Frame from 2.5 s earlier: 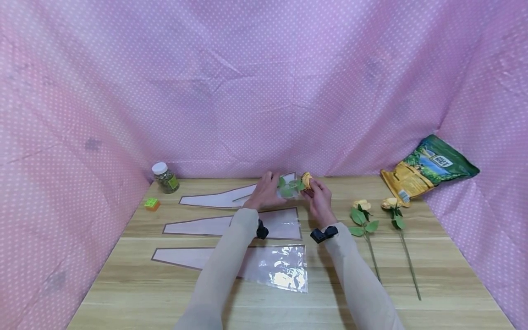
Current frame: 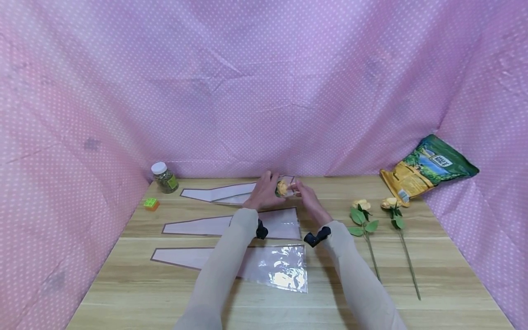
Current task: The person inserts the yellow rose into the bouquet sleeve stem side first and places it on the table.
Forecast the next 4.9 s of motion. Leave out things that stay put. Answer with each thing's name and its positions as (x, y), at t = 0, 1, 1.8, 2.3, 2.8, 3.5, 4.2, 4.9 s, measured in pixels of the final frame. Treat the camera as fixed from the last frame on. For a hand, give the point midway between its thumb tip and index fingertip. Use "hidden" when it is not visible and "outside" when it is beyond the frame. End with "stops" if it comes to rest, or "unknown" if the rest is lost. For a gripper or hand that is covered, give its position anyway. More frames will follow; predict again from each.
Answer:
left hand: (281, 188) (278, 189) (270, 194) (266, 191) (265, 191) (262, 186) (258, 185) (256, 218)
right hand: (293, 185) (285, 191) (293, 191) (292, 190) (292, 198) (299, 195) (303, 202) (302, 221)

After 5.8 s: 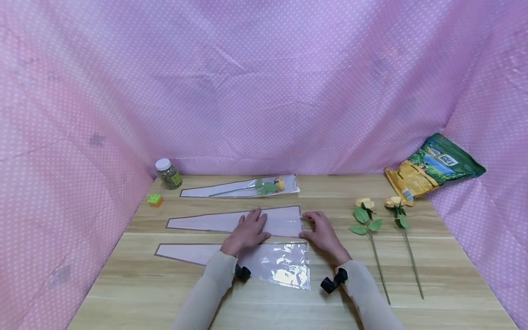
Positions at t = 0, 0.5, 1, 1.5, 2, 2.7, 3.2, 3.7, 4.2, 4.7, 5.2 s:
right hand: (300, 226) (300, 224) (295, 224) (297, 205) (297, 201) (292, 199) (290, 198) (285, 204) (283, 212) stops

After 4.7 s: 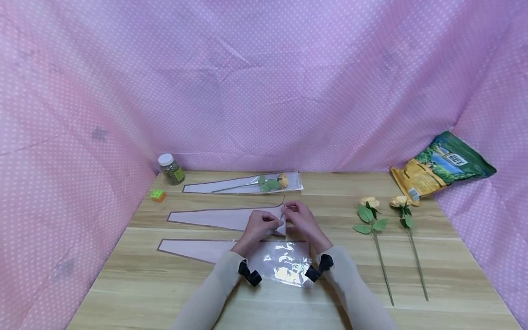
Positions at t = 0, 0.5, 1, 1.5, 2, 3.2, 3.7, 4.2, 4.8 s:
right hand: (282, 209) (284, 209) (284, 210) (285, 209) (284, 206) (296, 208) (298, 211) (299, 211) (294, 207)

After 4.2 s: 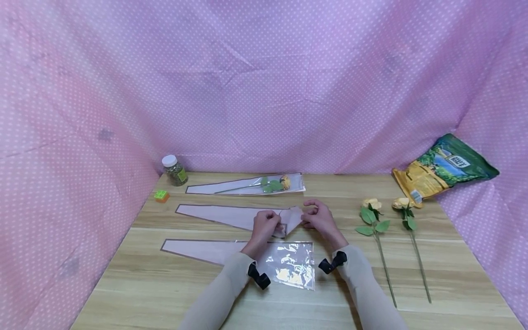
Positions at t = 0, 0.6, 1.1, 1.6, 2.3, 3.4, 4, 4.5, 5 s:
yellow rose: (377, 232) (377, 232) (377, 232) (377, 232) (377, 232) (379, 234) (384, 226) (389, 208) (384, 198)
right hand: (302, 213) (297, 208) (324, 204) (374, 209) (385, 234) (382, 252) (386, 240) (385, 219) (376, 204)

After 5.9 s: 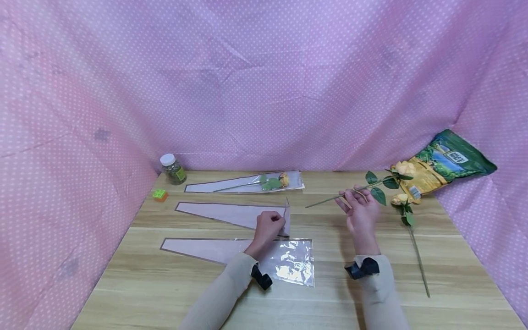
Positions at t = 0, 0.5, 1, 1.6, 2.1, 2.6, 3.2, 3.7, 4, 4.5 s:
yellow rose: (365, 187) (341, 186) (336, 186) (338, 190) (336, 196) (331, 198) stops
left hand: (284, 224) (283, 225) (284, 223) (289, 219) (293, 216) (297, 215) (298, 215) (299, 215) stops
right hand: (350, 190) (325, 191) (320, 193) (321, 196) (320, 201) (315, 203) (324, 202) (333, 200) (329, 201) (325, 202)

